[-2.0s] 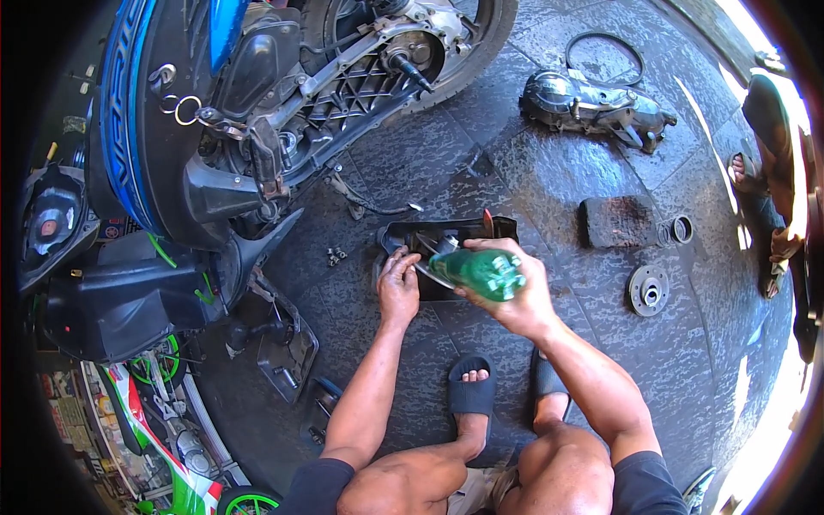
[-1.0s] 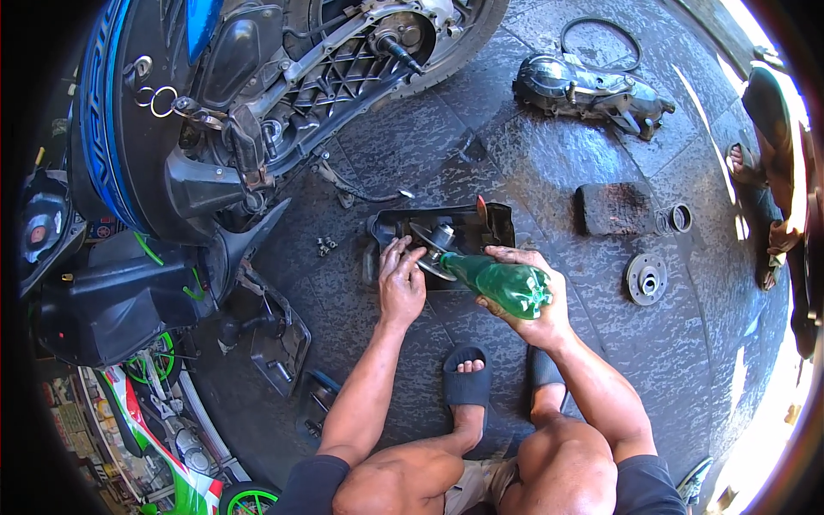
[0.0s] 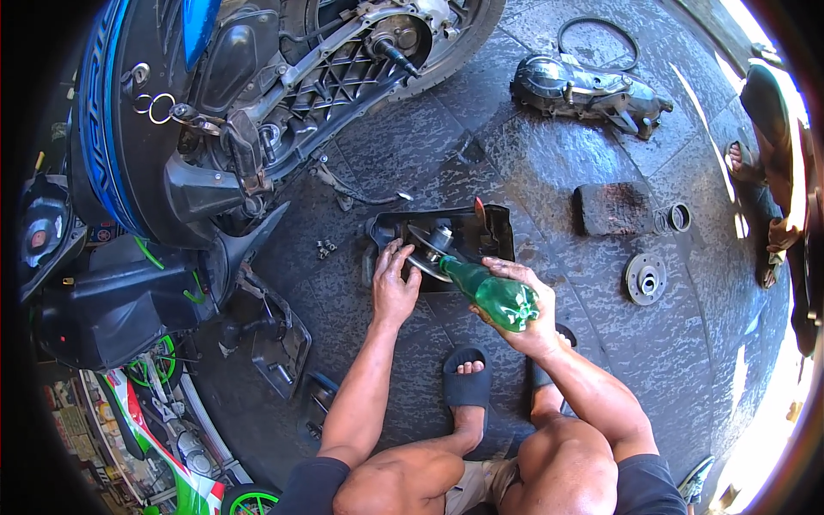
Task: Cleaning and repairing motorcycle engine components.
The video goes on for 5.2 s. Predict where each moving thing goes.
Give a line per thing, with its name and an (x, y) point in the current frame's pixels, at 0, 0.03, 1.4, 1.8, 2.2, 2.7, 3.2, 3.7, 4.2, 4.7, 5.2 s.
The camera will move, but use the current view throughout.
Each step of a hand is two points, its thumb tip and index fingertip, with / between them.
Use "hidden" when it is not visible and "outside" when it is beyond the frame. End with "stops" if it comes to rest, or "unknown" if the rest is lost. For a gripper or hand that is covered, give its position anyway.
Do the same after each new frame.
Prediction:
green plastic bottle: (493, 292) (493, 293) (509, 247) (490, 262) (492, 255) (500, 224) (489, 255) (479, 277) (498, 300) (505, 294) (509, 293)
metal double-disc pulley: (431, 252) (431, 252) (445, 249) (450, 244) stops
left hand: (413, 267)/(410, 246) (413, 267)/(409, 246) (445, 279)/(439, 272) (429, 252)/(426, 245) (430, 251)/(430, 247) (429, 256)/(429, 252) (420, 257)/(430, 251) (428, 259)/(434, 250) (443, 251)/(441, 249) (436, 244)/(434, 248) (434, 259)/(421, 243)
right hand: (474, 311)/(493, 269) (473, 312)/(493, 270) (492, 270)/(512, 226) (473, 282)/(491, 234) (473, 277)/(494, 231) (479, 240)/(500, 203) (467, 277)/(487, 235) (460, 304)/(485, 251) (479, 321)/(499, 280) (483, 318)/(506, 276) (490, 311)/(511, 271)

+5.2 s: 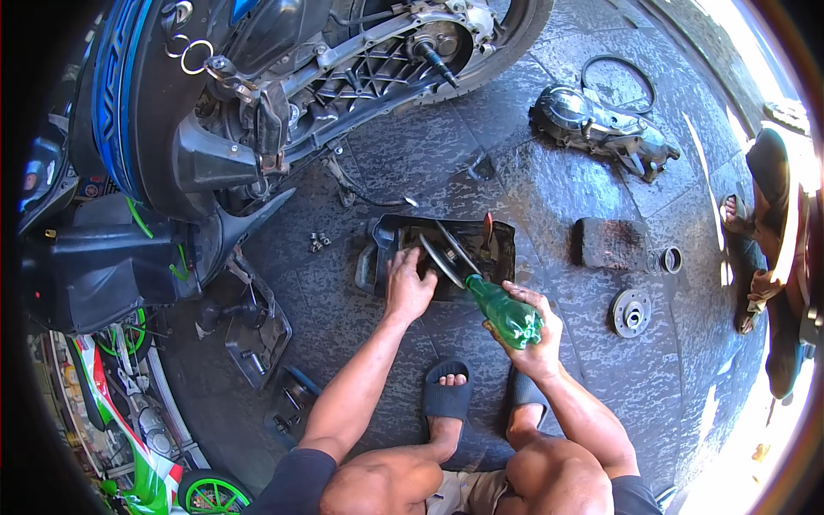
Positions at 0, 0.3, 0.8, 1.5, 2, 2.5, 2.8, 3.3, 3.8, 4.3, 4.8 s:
green plastic bottle: (507, 313) (511, 309) (514, 293) (531, 281) (504, 286) (495, 295) (494, 294) (502, 290) (503, 290) (511, 295) (510, 300)
metal double-disc pulley: (448, 256) (445, 255) (441, 250) (447, 250) (449, 247) (450, 247) (446, 246) (433, 247) (441, 247) (438, 249) (435, 242)
left hand: (430, 269)/(419, 251) (454, 273)/(446, 258) (455, 275)/(446, 270) (450, 246)/(463, 273) (456, 256)/(470, 261) (460, 248)/(471, 257) (458, 247)/(469, 261) (449, 246)/(460, 259) (450, 252)/(463, 259) (452, 254)/(461, 264) (435, 247)/(454, 267)
right hand: (486, 328)/(512, 292) (487, 325)/(518, 290) (493, 310)/(522, 273) (512, 299)/(548, 261) (484, 312)/(512, 266) (474, 320)/(499, 276) (475, 320)/(501, 280) (482, 312)/(511, 277) (483, 317)/(518, 273) (490, 318)/(521, 279) (492, 316)/(515, 284)

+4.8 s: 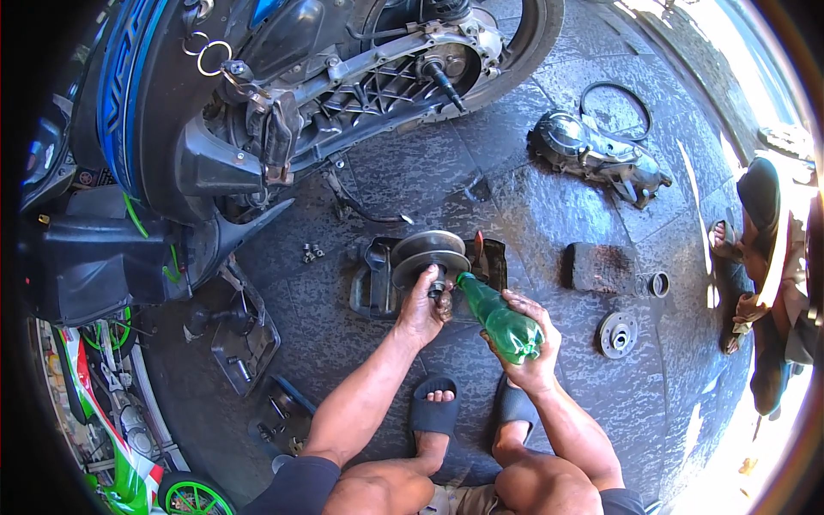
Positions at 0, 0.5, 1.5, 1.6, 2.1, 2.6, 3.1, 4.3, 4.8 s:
green plastic bottle: (503, 321) (507, 327) (523, 316) (525, 316) (530, 318) (528, 323) (525, 327) (480, 346) (491, 355)
metal double-disc pulley: (430, 260) (432, 260) (437, 269) (437, 269) (431, 276) (432, 276) (431, 279) (445, 281) (439, 280)
left hand: (431, 265)/(448, 285) (439, 269)/(447, 274) (452, 281)/(450, 289) (449, 283)/(449, 289) (443, 290)/(444, 296) (439, 293)/(446, 297) (449, 293)/(450, 299) (456, 310)/(429, 304) (448, 305)/(424, 297)
right hand: (486, 336)/(509, 305) (484, 353)/(519, 310) (498, 334)/(534, 298) (500, 333)/(537, 298) (506, 337)/(543, 300) (504, 342)/(541, 305) (500, 348)/(539, 311) (474, 367)/(489, 338) (489, 378)/(505, 352)

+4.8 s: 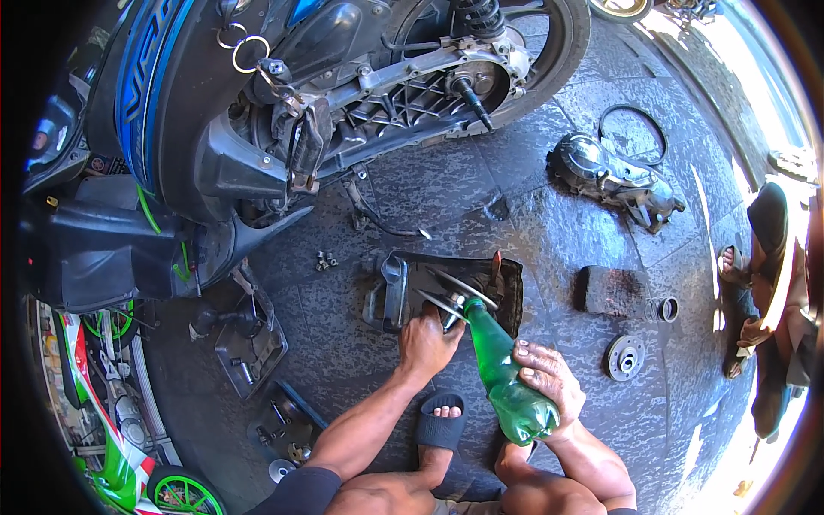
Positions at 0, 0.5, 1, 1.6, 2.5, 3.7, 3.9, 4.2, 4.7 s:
green plastic bottle: (507, 375) (538, 374) (554, 364) (566, 336) (568, 325) (540, 334) (558, 347) (577, 352) (582, 351)
metal double-disc pulley: (455, 297) (445, 296) (437, 299) (434, 307) (442, 280) (462, 281) stops
left hand: (462, 322)/(438, 313) (450, 326)/(449, 322) (437, 327)/(436, 313) (430, 325)/(435, 289) (447, 293)/(455, 303) (466, 316)/(483, 300) (471, 315)/(489, 301) (464, 309)/(483, 300) (465, 314)/(484, 306)
right hand: (504, 397)/(521, 372) (513, 400)/(557, 362) (541, 393)/(582, 343) (577, 348)/(595, 322) (583, 335)/(597, 315) (578, 333)/(556, 329) (587, 338)/(566, 337) (595, 338)/(569, 341) (597, 337)/(569, 341)

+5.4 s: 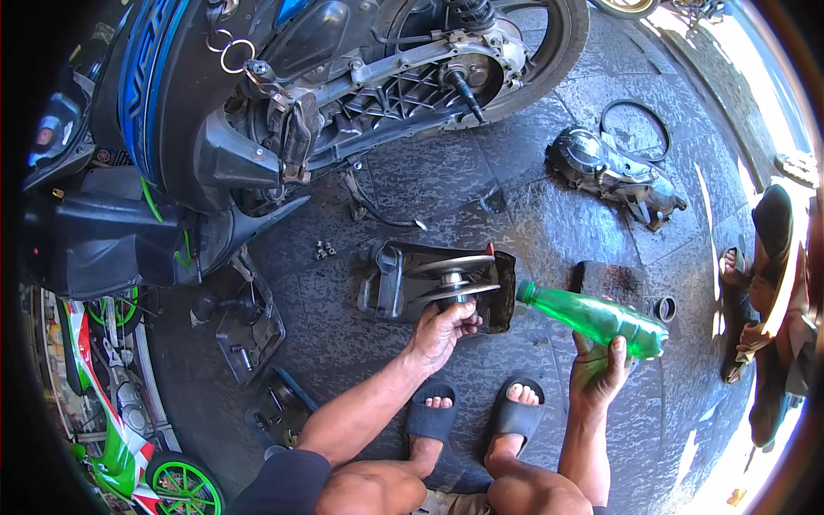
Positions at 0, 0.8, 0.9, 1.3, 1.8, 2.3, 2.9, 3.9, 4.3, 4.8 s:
green plastic bottle: (597, 321) (590, 310) (587, 307) (586, 311) (586, 312) (596, 318) (582, 321) (574, 355) (577, 353) (585, 356)
metal double-disc pulley: (453, 279) (453, 283) (453, 283) (451, 287) (454, 288) (457, 289) (460, 292) (465, 285) (454, 284) (441, 297)
left hand: (468, 306)/(473, 302) (463, 311)/(470, 305) (462, 311)/(470, 306) (465, 314)/(470, 306) (471, 317)/(472, 305) (475, 317)/(474, 307) (477, 320)/(474, 308) (477, 309)/(477, 317) (473, 307)/(474, 314) (451, 326)/(453, 321)
right hand: (621, 337)/(624, 310) (568, 346)/(613, 310) (563, 342)/(609, 309) (551, 362)/(605, 313) (551, 356)/(604, 307) (548, 349)/(596, 305) (546, 353)/(604, 305) (600, 330)/(579, 330) (606, 328)/(590, 328) (619, 340)/(612, 333)

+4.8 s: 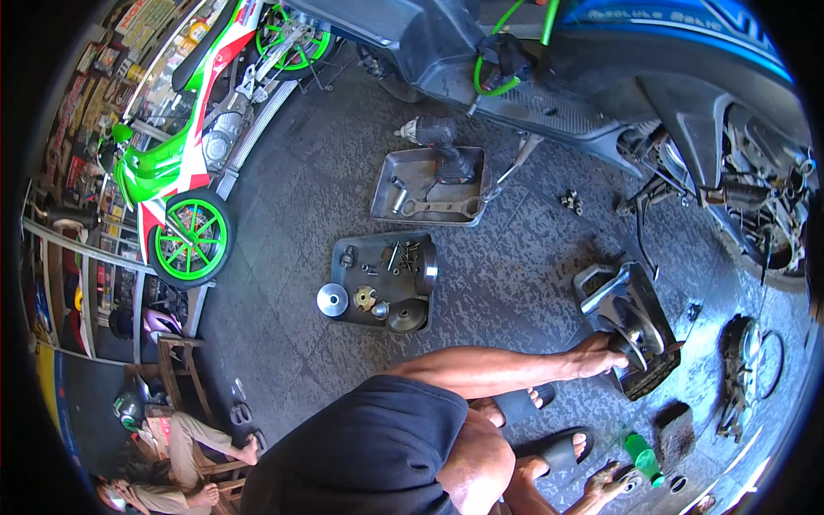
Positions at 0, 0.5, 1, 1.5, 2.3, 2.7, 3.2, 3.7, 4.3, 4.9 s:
metal double-disc pulley: (636, 337) (435, 301) (413, 277) (402, 277) hidden hidden hidden hidden hidden hidden
large coil spring: (677, 483) (677, 483) (677, 483) (677, 483) (677, 483) (677, 483) (676, 482) (744, 433) (666, 331) (667, 300)
left hand: (622, 362)/(623, 360) (444, 323)/(448, 319) (397, 286)/(387, 285) (405, 281)/(394, 281) (535, 258)/(530, 249) (504, 257)/(501, 255) (536, 261)/(536, 260) (642, 319)/(638, 326) (669, 265)/(677, 292) (687, 246)/(678, 275)
right hand: (631, 468)/(632, 459) (649, 448)/(639, 437) (626, 485)/(612, 471) (617, 508)/(608, 490) (609, 506)/(607, 499) (657, 492)/(657, 493) (670, 469)/(681, 481) (721, 429)/(735, 438) (649, 336)/(681, 322) (646, 314)/(681, 312)

